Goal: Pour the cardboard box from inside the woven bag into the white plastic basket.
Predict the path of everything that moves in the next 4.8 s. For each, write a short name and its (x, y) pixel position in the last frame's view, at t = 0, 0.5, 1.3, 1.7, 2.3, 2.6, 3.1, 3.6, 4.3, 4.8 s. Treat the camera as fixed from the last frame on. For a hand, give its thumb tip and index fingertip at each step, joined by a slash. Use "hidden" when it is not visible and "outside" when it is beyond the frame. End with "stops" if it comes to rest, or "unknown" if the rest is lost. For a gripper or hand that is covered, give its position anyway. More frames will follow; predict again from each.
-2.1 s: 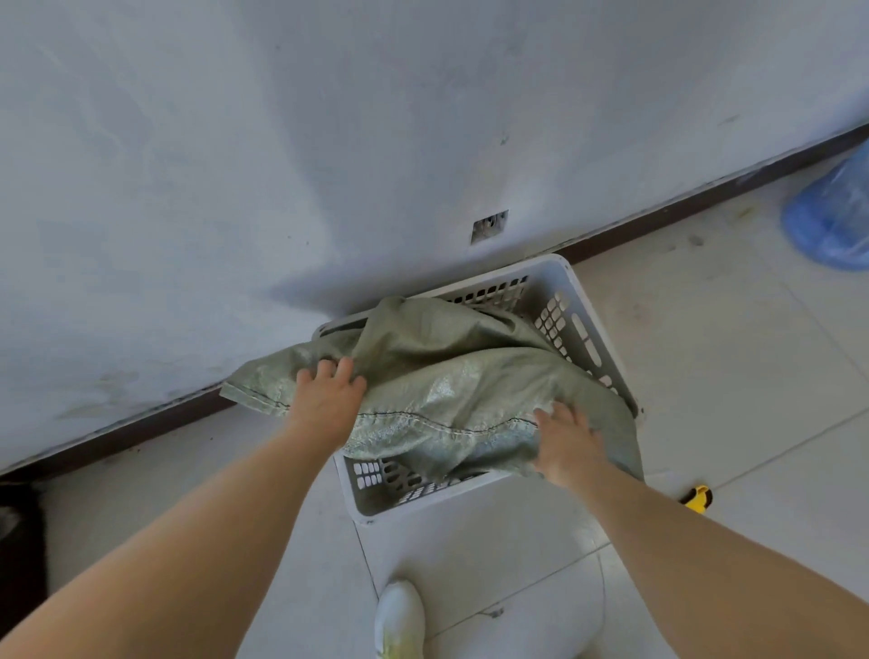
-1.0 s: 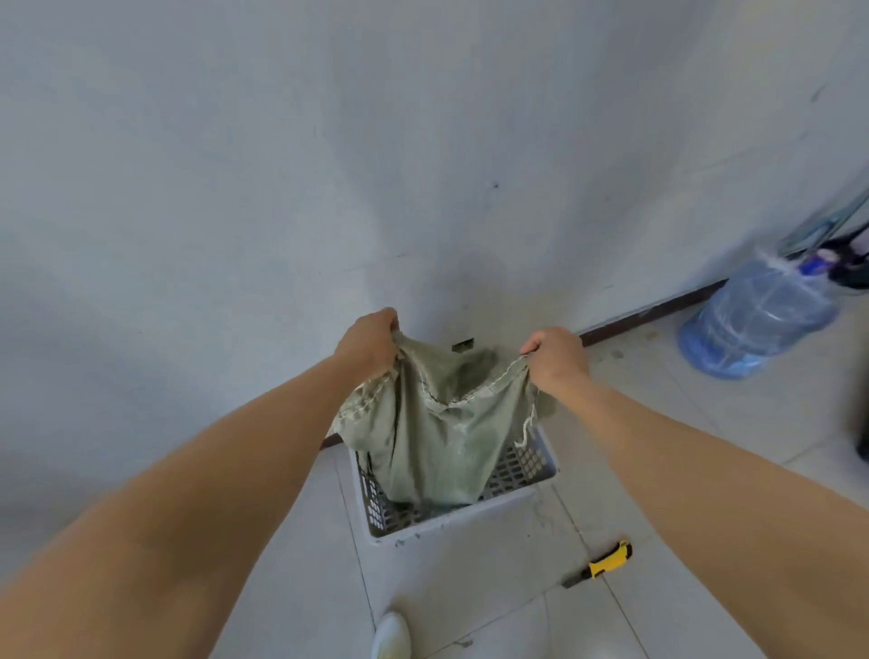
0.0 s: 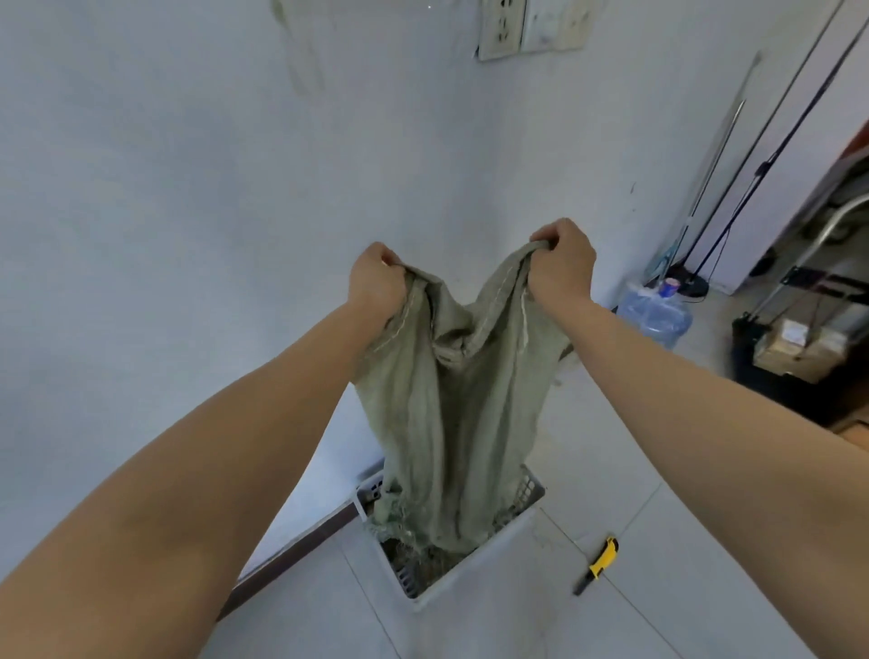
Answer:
green woven bag: (459, 408) (456, 389) (473, 386) (465, 384) (460, 404) (472, 414) (489, 414) (462, 410) (487, 346) (463, 301)
pile of small cardboard boxes: (428, 560) (519, 565) stops
left hand: (389, 270)/(398, 268) (422, 240)/(431, 236) (463, 229)/(463, 201) (467, 202)/(434, 178) (473, 269)/(439, 246) (474, 304)/(480, 261) (476, 259)/(414, 218) (464, 306)/(453, 287) (451, 283)/(416, 245) (500, 278)/(465, 225)
right hand: (555, 254)/(533, 242) (524, 237)/(509, 237) (471, 203)/(462, 184) (478, 258)/(476, 264) (472, 276)/(480, 270) (497, 266)/(496, 283) (504, 249)/(515, 257) (474, 238)/(473, 262) (503, 261)/(512, 275) (528, 256)/(512, 264)

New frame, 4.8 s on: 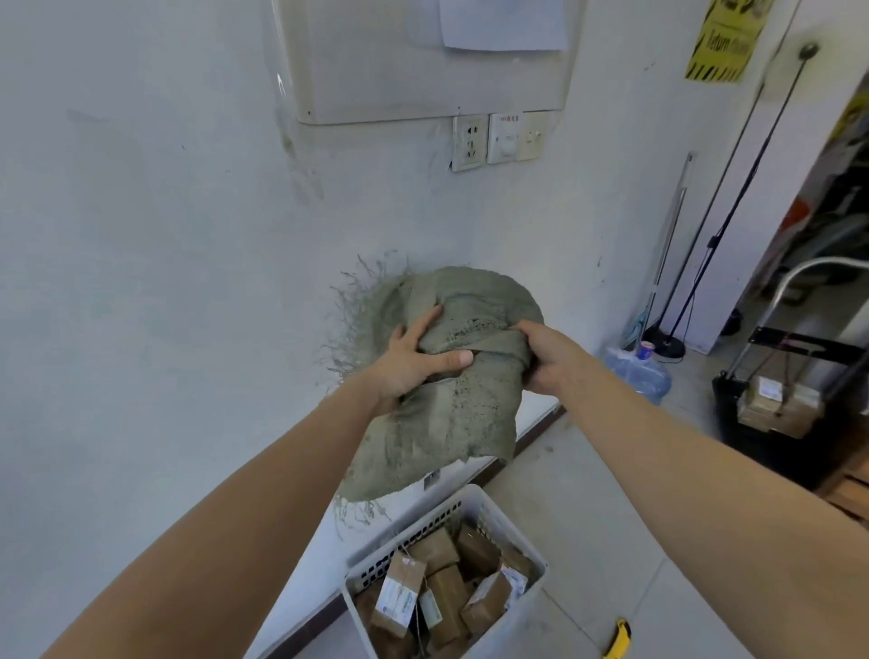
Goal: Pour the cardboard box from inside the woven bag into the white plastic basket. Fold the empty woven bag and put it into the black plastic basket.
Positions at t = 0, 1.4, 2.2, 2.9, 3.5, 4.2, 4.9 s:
green woven bag: (445, 374) outside hidden hidden hidden hidden hidden
left hand: (476, 354)/(445, 307) outside unknown
right hand: (501, 332)/(488, 338) outside unknown

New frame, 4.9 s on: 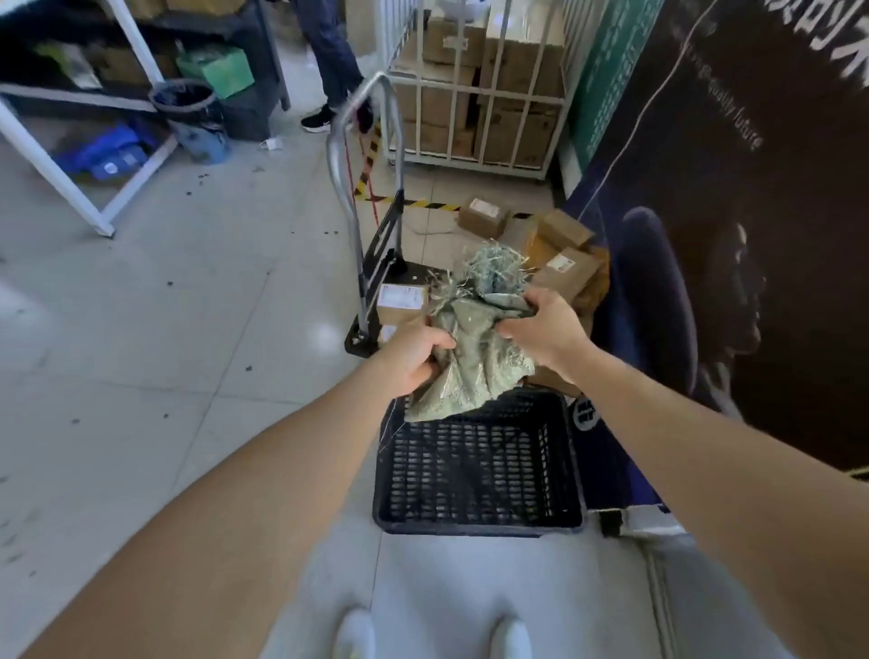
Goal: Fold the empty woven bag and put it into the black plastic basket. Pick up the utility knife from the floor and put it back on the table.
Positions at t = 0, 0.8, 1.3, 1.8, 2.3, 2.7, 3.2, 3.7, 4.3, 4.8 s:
green woven bag: (472, 342) (427, 487) (403, 475) (403, 475) hidden hidden hidden hidden hidden hidden
left hand: (454, 351)/(458, 332) (406, 473)/(411, 457) (393, 394)/(399, 395) outside unknown
right hand: (500, 330)/(508, 324) (453, 485)/(459, 481) (428, 397)/(430, 399) outside unknown

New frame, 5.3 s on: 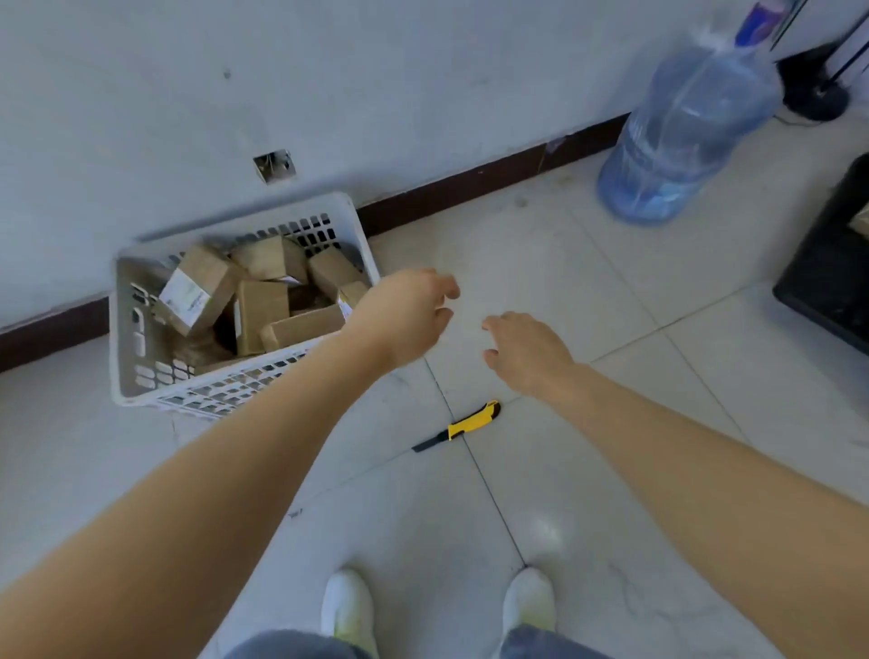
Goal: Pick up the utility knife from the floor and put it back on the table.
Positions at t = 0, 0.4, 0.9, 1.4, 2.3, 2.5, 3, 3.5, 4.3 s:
yellow and black utility knife: (464, 424) (455, 430) (463, 409) (568, 254) hidden hidden hidden hidden outside
left hand: (448, 298)/(456, 286) (436, 370)/(442, 362) (442, 365)/(448, 358) (577, 174)/(592, 179) unknown
right hand: (490, 342)/(489, 326) (471, 419)/(468, 407) (472, 416)/(473, 403) (585, 258)/(601, 240) unknown

